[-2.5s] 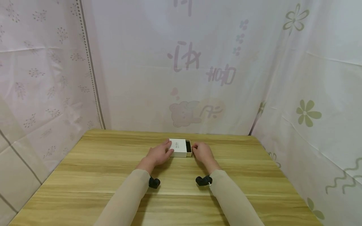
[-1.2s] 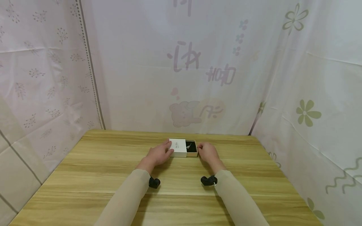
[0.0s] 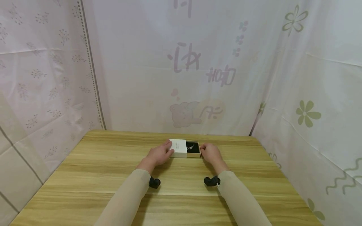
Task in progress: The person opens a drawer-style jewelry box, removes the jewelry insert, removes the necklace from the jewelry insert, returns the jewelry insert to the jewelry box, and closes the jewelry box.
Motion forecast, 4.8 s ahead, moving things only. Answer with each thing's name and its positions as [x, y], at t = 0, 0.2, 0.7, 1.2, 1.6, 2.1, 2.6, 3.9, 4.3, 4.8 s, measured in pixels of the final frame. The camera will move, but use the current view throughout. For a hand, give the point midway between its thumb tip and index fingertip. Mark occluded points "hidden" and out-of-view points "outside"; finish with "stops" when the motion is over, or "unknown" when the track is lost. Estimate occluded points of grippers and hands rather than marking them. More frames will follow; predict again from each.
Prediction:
right hand: [207, 150] [207, 150] [208, 150] [208, 146] [204, 142] [204, 145] [202, 146] [203, 144] [203, 144] [207, 140]

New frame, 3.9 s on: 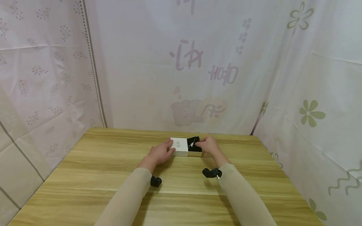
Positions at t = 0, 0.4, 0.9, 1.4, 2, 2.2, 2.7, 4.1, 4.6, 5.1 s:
black square jewelry insert: [193, 144] [194, 144] [196, 140] [198, 134] [198, 127] [197, 125] [195, 124] [187, 123] stops
silver pendant necklace: [192, 144] [192, 144] [196, 140] [198, 135] [198, 127] [198, 126] [196, 125] [188, 124] stops
right hand: [204, 142] [205, 143] [209, 139] [211, 134] [211, 127] [211, 126] [208, 125] [201, 124] stops

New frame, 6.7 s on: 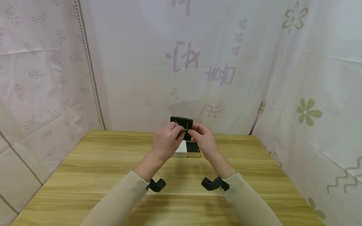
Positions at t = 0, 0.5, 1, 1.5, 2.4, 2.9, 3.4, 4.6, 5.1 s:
black square jewelry insert: [183, 125] [185, 130] [182, 130] [183, 131] [184, 134] stops
silver pendant necklace: [185, 130] [183, 122] [182, 115] [180, 111] [171, 101] [161, 97] [154, 97] [145, 93] [140, 96]
left hand: [190, 132] [189, 124] [187, 116] [185, 111] [176, 102] [167, 98] [160, 97] [150, 93] [146, 98]
right hand: [194, 130] [195, 131] [196, 131] [197, 133] [198, 135] stops

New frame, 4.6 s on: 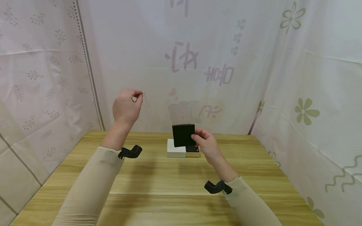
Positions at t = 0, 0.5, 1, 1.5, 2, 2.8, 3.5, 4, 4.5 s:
silver pendant necklace: [143, 94] [139, 97] [130, 102] [123, 108] [120, 116] [119, 134] [120, 148] [120, 152] [120, 153]
left hand: [149, 94] [144, 99] [136, 104] [129, 110] [124, 119] [124, 135] [123, 148] [122, 154] [121, 154]

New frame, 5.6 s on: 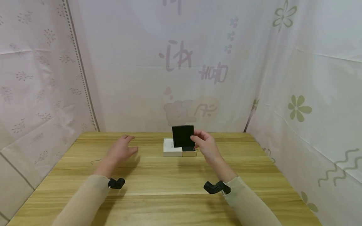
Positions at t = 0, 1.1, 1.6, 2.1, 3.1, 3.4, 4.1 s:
black square jewelry insert: [183, 136] [182, 138] [183, 138] [184, 135] [191, 130] [192, 131] [192, 136]
left hand: [142, 142] [174, 152] stops
right hand: [197, 136] [196, 138] [196, 137] [198, 135] [204, 129] [204, 130] [205, 134]

